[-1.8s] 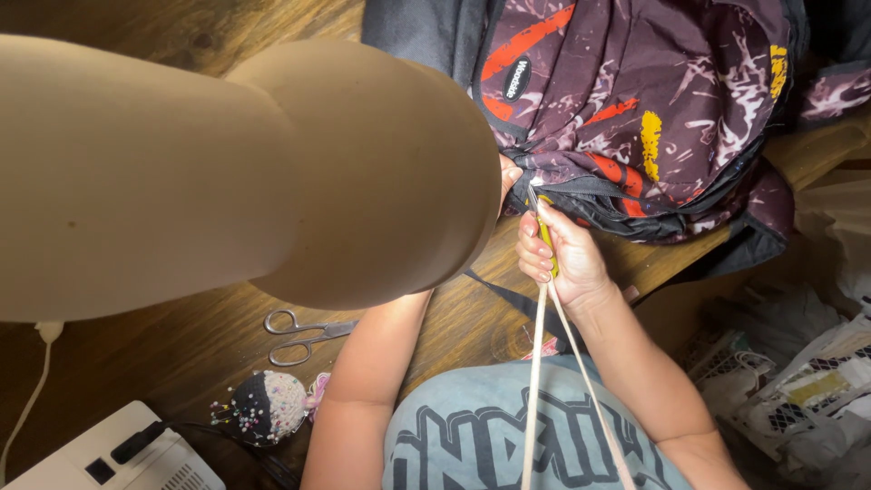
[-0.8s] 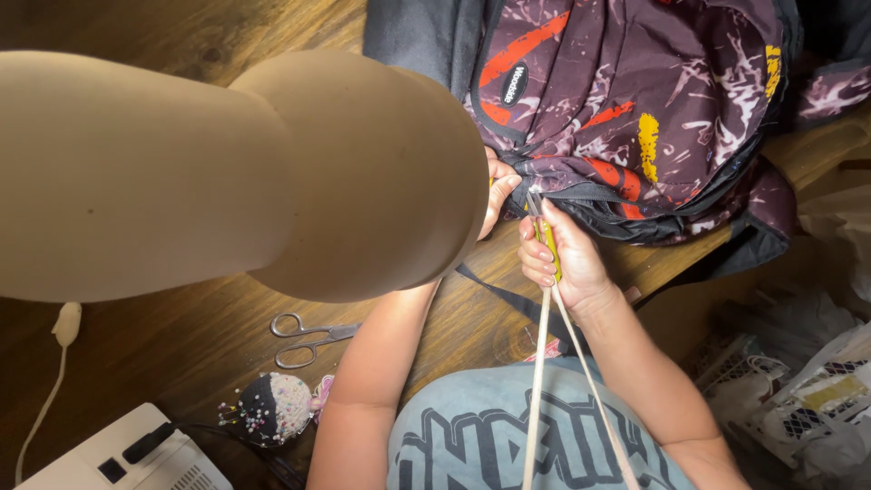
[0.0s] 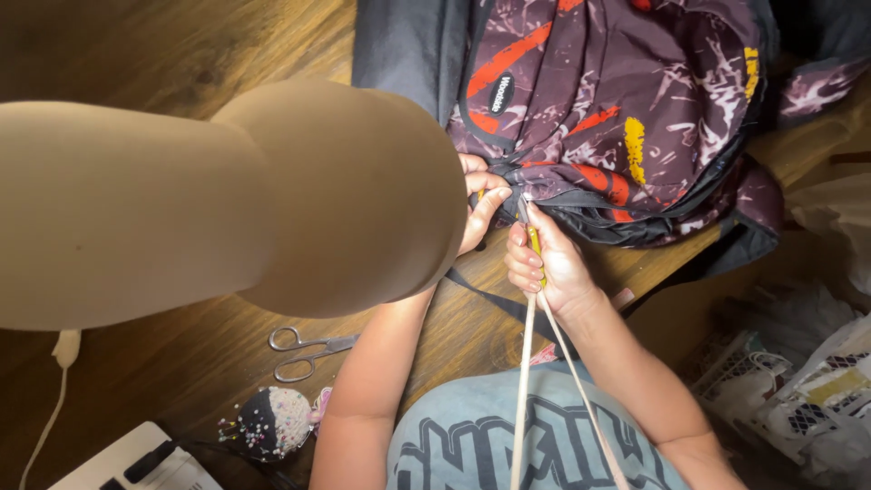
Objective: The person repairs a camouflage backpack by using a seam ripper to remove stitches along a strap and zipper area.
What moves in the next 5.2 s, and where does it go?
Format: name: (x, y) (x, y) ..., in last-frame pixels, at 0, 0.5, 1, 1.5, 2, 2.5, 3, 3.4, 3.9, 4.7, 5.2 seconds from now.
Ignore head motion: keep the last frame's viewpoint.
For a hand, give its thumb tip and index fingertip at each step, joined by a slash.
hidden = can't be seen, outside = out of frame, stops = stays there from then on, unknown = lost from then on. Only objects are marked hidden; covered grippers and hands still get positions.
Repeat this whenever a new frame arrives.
yellow-green thread snips on a cord: (532, 238) (537, 236) (537, 238) (556, 220) (575, 202) (569, 200) (556, 211) (600, 246) (528, 257) (551, 257) (583, 189)
left hand: (501, 189)/(504, 193) (508, 188)/(513, 193) (507, 185)/(514, 189) (510, 183)/(516, 188) (532, 212)/(516, 206) (521, 195)/(510, 189) (512, 203)/(510, 200) (511, 205)/(511, 204) (513, 204)/(514, 204) (504, 187)/(498, 178) (487, 226)/(457, 244)
right hand: (535, 205)/(518, 241) (540, 202)/(520, 241) (539, 205)/(520, 245) (549, 235)/(537, 241) (538, 189)/(545, 206) (535, 183)/(542, 207) (529, 201)/(534, 221) (586, 227)/(573, 232) (537, 226)/(510, 247) (557, 224)/(527, 249) (550, 210)/(561, 177)

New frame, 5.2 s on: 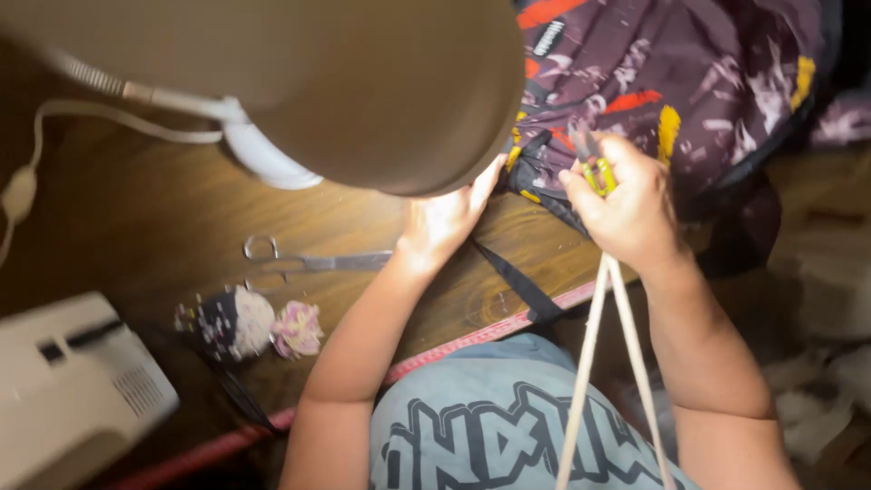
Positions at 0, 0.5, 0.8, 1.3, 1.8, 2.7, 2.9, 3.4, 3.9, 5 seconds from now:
purple patterned backpack: (660, 88) (657, 74) (690, 65) (647, 45) (650, 52) (651, 63) (643, 68) (640, 71) (638, 63) (633, 62)
yellow-green thread snips on a cord: (595, 171) (584, 321) (584, 321) (584, 321) (584, 321) (584, 321) (584, 321) (636, 299) (551, 192) (553, 184)
left hand: (494, 182)/(460, 193) (528, 185)/(483, 177) (534, 143)/(521, 140) (495, 119)/(477, 128) (484, 116)/(464, 127) (527, 150)/(517, 167) (524, 167)/(512, 164) (511, 168)/(509, 163) (513, 175)/(507, 170) (516, 176)/(505, 170)
right hand: (561, 181)/(581, 150) (530, 167)/(528, 131) (562, 124)/(558, 104) (522, 144)/(543, 127) (549, 157)/(542, 157) (569, 173)/(564, 165) (575, 309)/(605, 301) (653, 310)/(631, 291) (545, 193)/(542, 202) (553, 182)/(551, 199)

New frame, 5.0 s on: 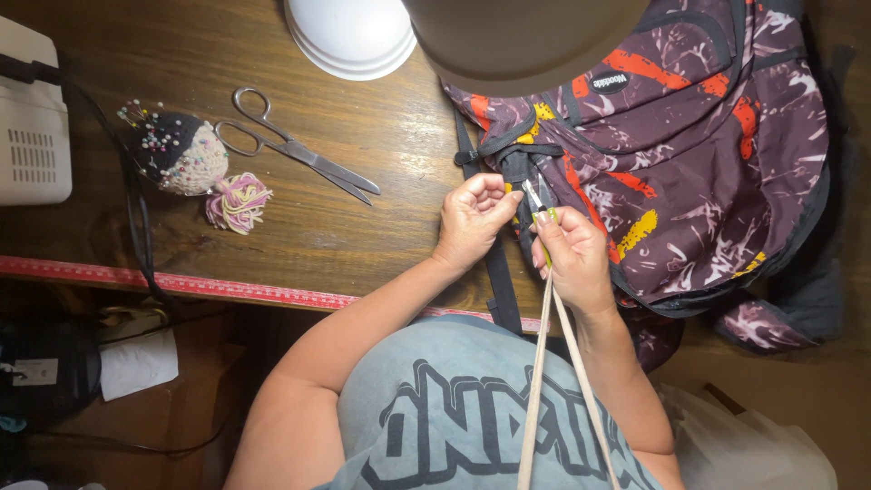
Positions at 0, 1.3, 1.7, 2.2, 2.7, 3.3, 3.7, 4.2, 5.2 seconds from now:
yellow-green thread snips on a cord: (542, 218) (532, 202) (534, 202) (553, 186) (546, 198) (554, 192) (557, 189) (550, 185) (542, 205)
left hand: (514, 194)/(508, 185) (495, 165)/(501, 189) (485, 172)/(497, 182) (509, 187)/(509, 191) (509, 193)/(503, 192) (508, 190)/(508, 193) (504, 196)/(506, 194) (511, 182)/(498, 189) (525, 204)/(515, 190)
right hand: (543, 215)/(533, 229) (527, 203)/(509, 215) (530, 202)/(511, 214) (533, 194)/(523, 214) (541, 199)/(528, 205) (530, 196)/(520, 218) (534, 199)/(522, 219) (530, 193)/(516, 206) (537, 205)/(528, 226)

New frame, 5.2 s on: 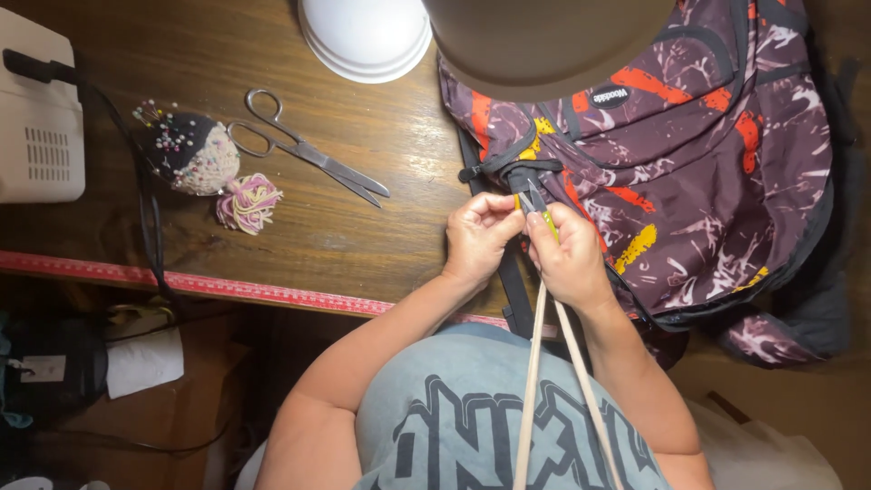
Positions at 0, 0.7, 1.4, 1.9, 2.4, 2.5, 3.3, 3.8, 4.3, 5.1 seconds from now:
purple patterned backpack: (664, 166) (666, 165) (669, 164) (668, 164) (671, 165) (671, 166) (678, 166) (680, 167) stops
yellow-green thread snips on a cord: (539, 215) (532, 214) (531, 219) (521, 224) (529, 229) (531, 230) (522, 235) (515, 233) (520, 224) (516, 232)
left hand: (526, 213)/(516, 199) (517, 210)/(514, 225) (516, 208)/(523, 220) (509, 184)/(513, 200) (516, 210)/(515, 208) (518, 214)/(516, 210) (525, 207)/(523, 224) (518, 206)/(525, 212) (518, 206)/(516, 215) (517, 205)/(525, 206)
right hand: (537, 214)/(527, 235) (530, 210)/(519, 228) (531, 211)/(518, 230) (523, 211)/(512, 229) (536, 216)/(522, 238) (541, 218)/(526, 239) (538, 226)/(530, 233) (540, 218)/(530, 224) (542, 212)/(541, 214) (546, 217)/(537, 219)

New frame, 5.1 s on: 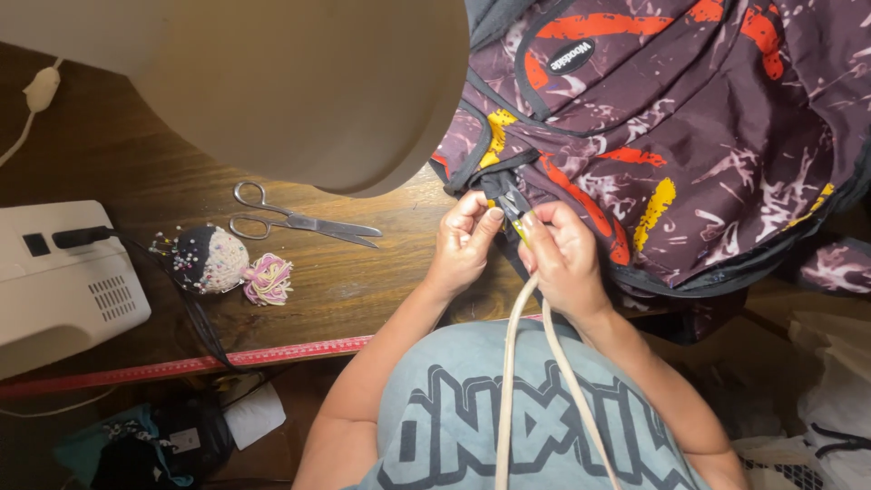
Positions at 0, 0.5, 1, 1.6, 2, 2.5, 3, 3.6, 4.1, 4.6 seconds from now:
purple patterned backpack: (670, 117) (666, 119) (664, 118) (653, 125) (654, 132) (657, 131) (663, 141) (671, 146) (655, 130) (645, 122)
yellow-green thread snips on a cord: (521, 223) (529, 220) (528, 203) (593, 225) (575, 293) (540, 311) stops
left hand: (498, 210)/(506, 208) (503, 215)/(507, 215) (508, 213)/(505, 217) (527, 240)/(492, 223) (504, 224)/(500, 223) (506, 209)/(488, 218) (500, 187)/(495, 181) (494, 186)/(493, 184) (488, 202)/(479, 194) (483, 190)/(474, 185)
right hand: (528, 216)/(521, 219) (535, 219)/(530, 229) (522, 204)/(518, 211) (582, 248)/(578, 239) (561, 319)/(562, 302) (515, 205)/(529, 195) (537, 140)/(540, 157) (539, 267)/(558, 276) (540, 187)/(542, 174) (468, 129)/(480, 120)

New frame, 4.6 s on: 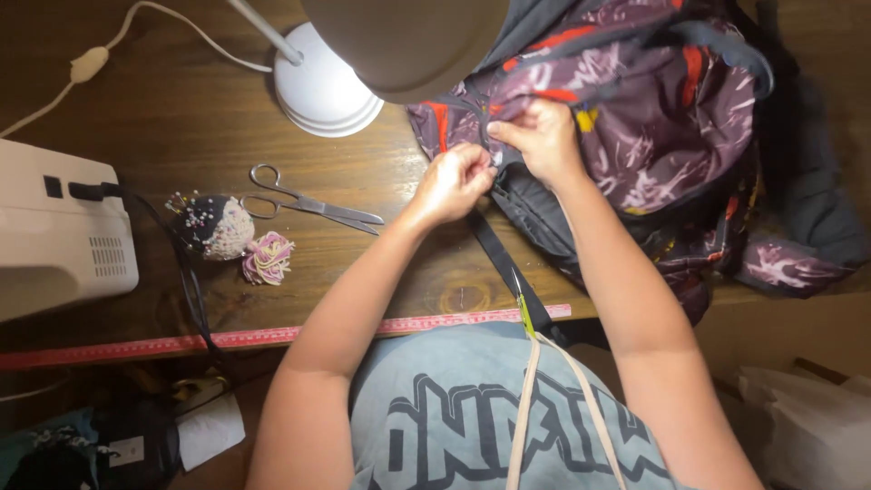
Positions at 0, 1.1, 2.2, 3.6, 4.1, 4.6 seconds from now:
purple patterned backpack: (626, 122) (636, 136) (630, 139) (625, 163) stops
yellow-green thread snips on a cord: (523, 308) (523, 308) (523, 308) (508, 230) stops
left hand: (491, 177)/(483, 173) (503, 172)/(495, 176) (510, 165)/(508, 164) (515, 157)/(508, 173) (511, 160)/(500, 178) (517, 161)/(509, 178)
right hand: (482, 123)/(493, 117) (506, 187)/(507, 181) (532, 184)/(550, 179) (523, 196)/(484, 206) stops

